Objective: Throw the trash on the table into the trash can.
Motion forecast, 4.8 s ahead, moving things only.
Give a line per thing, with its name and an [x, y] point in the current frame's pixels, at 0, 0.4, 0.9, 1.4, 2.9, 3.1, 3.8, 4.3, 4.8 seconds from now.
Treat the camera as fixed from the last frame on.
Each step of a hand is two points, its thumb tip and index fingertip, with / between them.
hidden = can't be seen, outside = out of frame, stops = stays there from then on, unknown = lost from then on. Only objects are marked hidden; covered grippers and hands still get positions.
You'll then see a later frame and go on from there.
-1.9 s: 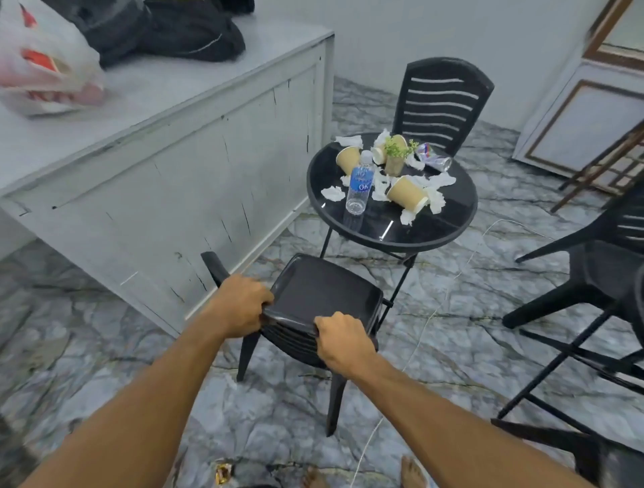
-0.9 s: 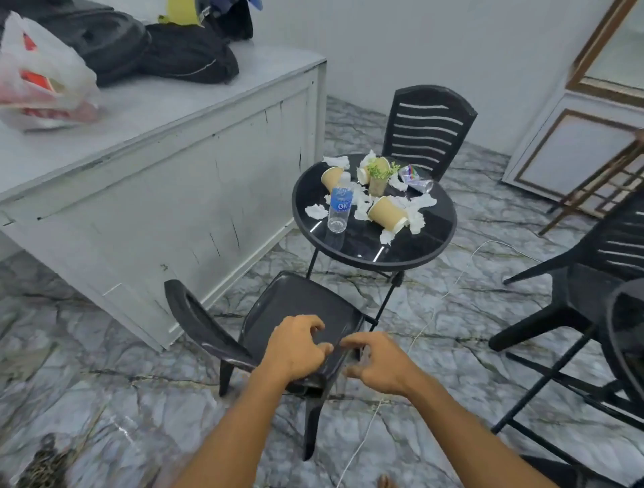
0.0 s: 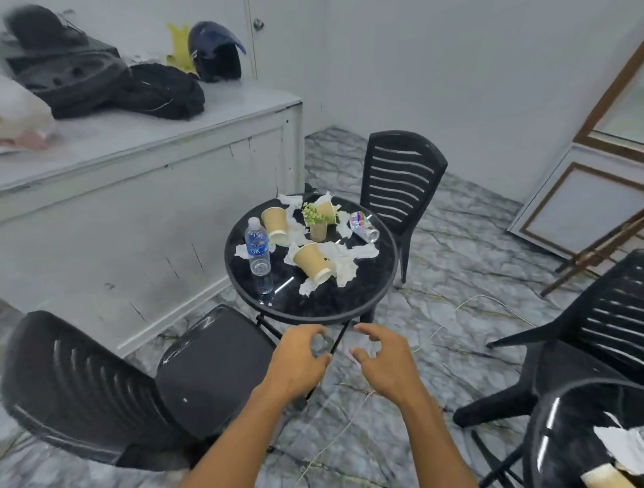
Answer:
brown paper cup: [313, 263] [313, 263] [312, 267] [303, 286] outside outside outside outside outside
crushed drink can: [363, 227] [363, 227] [363, 227] [359, 227] [154, 467] outside outside outside outside
left hand: [329, 351]/[326, 332] [335, 289]/[325, 270] [324, 258]/[309, 245] [329, 248]/[297, 240] outside outside outside outside [65, 417]/[5, 421]
right hand: [350, 346]/[354, 326] [349, 291]/[347, 277] [343, 251]/[339, 241] [356, 229]/[355, 220] outside/[182, 479] outside outside outside [82, 400]/[60, 391]

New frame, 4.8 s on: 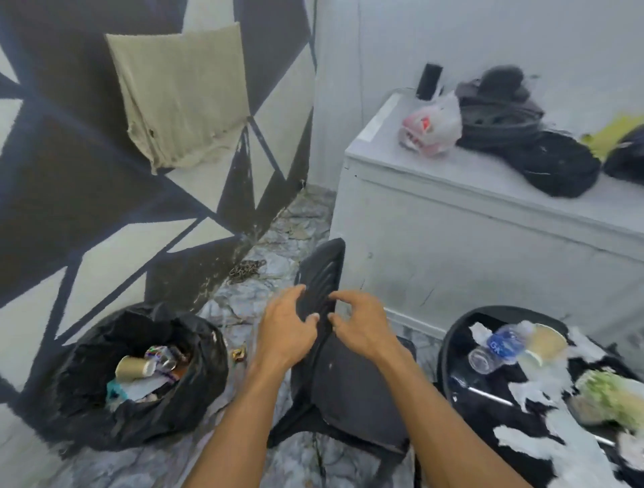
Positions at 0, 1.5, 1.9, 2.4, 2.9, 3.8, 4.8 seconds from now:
blue-label water bottle: [500, 347] [350, 234] [180, 296] [166, 338] [155, 373] stops
brown paper cup: [543, 345] [543, 345] hidden hidden hidden [539, 350] [504, 326]
brown paper cup: outside outside outside outside outside outside [598, 343]
left hand: [316, 313]/[303, 284] [426, 231]/[431, 203] [206, 277]/[180, 256] [111, 307]/[60, 291] [202, 284]/[183, 266] [598, 343]/[599, 322] [561, 318]/[546, 281]
right hand: [329, 315]/[327, 297] [433, 245]/[428, 231] [219, 282]/[209, 272] [167, 308]/[162, 300] [215, 288]/[210, 279] [622, 346]/[621, 333] [614, 342]/[616, 324]

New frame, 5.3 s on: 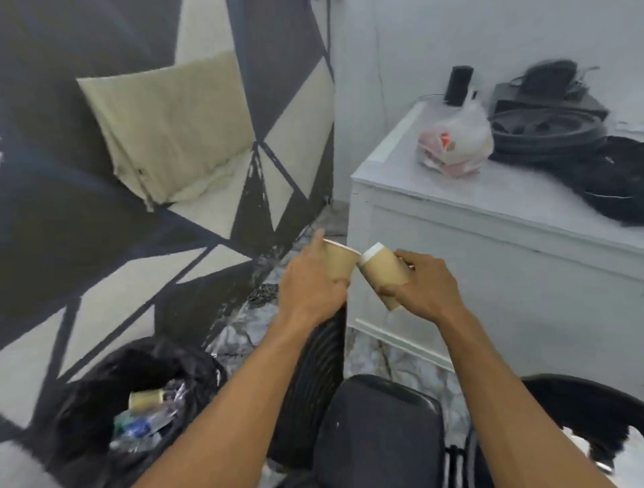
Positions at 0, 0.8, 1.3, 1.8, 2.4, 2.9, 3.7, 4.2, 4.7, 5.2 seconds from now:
brown paper cup: [339, 262] [100, 404] [102, 415] [133, 403] stops
brown paper cup: [384, 273] [146, 369] [143, 388] [156, 386] stops
large white tissue bunch: outside outside outside outside outside outside outside outside outside [524, 461]
small white tissue scraps: outside outside outside outside outside outside outside outside [578, 472] [510, 430]
left hand: [349, 277]/[319, 224] [49, 397]/[4, 377] [44, 378]/outside [52, 385]/[28, 366] [175, 329]/[172, 296] outside/[516, 479] outside outside [560, 482]/[578, 484] [496, 443]/[510, 455]
right hand: [377, 287]/[389, 256] [87, 370]/[101, 343] [91, 354]/[102, 333] [87, 354]/[91, 345] [189, 321]/[196, 301] outside/[514, 471] outside outside outside [557, 484]/[556, 463]

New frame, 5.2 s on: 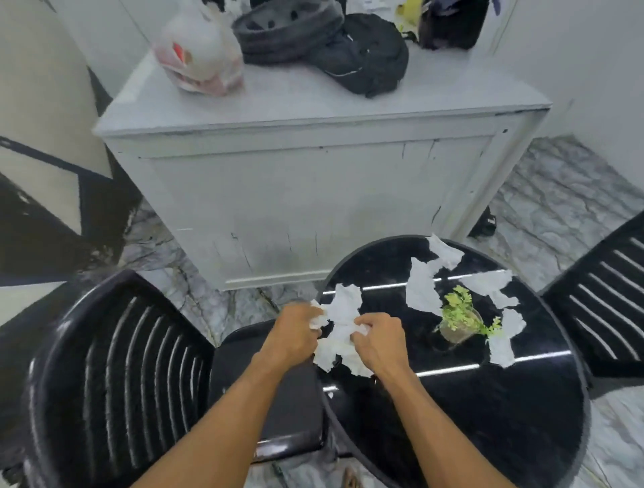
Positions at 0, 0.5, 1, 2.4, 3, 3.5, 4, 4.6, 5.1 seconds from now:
large white tissue bunch: [344, 330] [30, 367] outside outside stops
small white tissue scraps: [318, 317] outside outside hidden hidden hidden hidden hidden hidden
torn white tissue pieces: [427, 279] [427, 279] [427, 279] [427, 279] [427, 279] [427, 279] [427, 279] [422, 277] [447, 258]
crumpled white tissue pieces: [500, 307] [500, 307] [500, 307] [500, 307] [500, 307] [500, 307] [500, 307] [501, 287] [484, 310]
left hand: [310, 334]/[318, 338] outside outside outside outside [335, 314]/[352, 292] [363, 300]/[367, 281] [416, 282]/[420, 264] [446, 259]/[452, 239]
right hand: [355, 337]/[355, 321] outside outside outside outside [349, 308]/[340, 287] [426, 277]/[421, 261] [464, 272]/[457, 257] [505, 302]/[485, 288]

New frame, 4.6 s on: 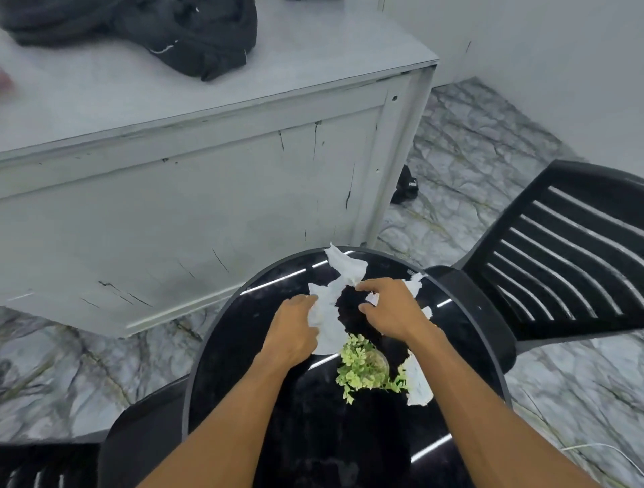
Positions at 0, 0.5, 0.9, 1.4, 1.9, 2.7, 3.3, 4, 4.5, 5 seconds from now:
torn white tissue pieces: [328, 307] [349, 279] [343, 291] [275, 297] outside outside outside outside stops
crumpled white tissue pieces: [415, 302] [401, 328] [404, 345] [322, 282] outside outside outside outside stops
left hand: [314, 328]/[318, 299] [347, 285]/[353, 255] [335, 289]/[337, 289] [247, 324]/[245, 324] outside unknown
right hand: [365, 306]/[357, 286] [420, 324]/[398, 307] [411, 359]/[405, 330] [329, 297]/[318, 275] outside outside outside unknown

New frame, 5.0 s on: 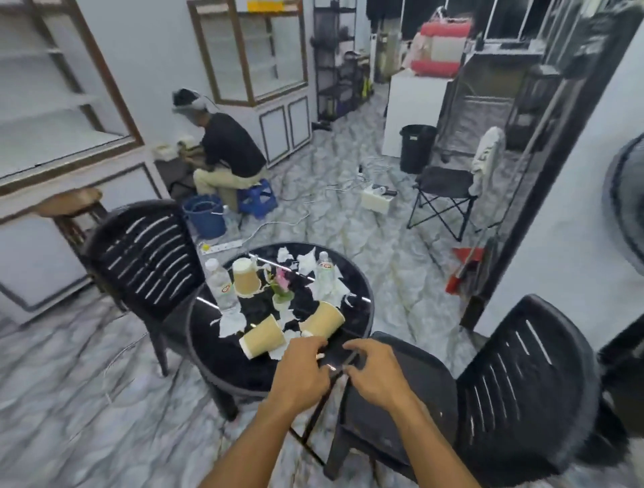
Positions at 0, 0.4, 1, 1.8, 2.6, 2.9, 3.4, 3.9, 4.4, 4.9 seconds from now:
brown paper cup: [263, 338] [263, 338] [272, 334] [446, 341] outside hidden outside outside hidden hidden
brown paper cup: [323, 322] [323, 322] [320, 328] [509, 348] hidden hidden outside outside hidden hidden
left hand: [328, 364]/[328, 341] [286, 351]/[277, 325] [267, 339]/[262, 310] [440, 362]/[445, 318] unknown
right hand: [346, 366]/[343, 343] [311, 346]/[323, 311] [301, 332]/[322, 294] [493, 360]/[572, 329] unknown

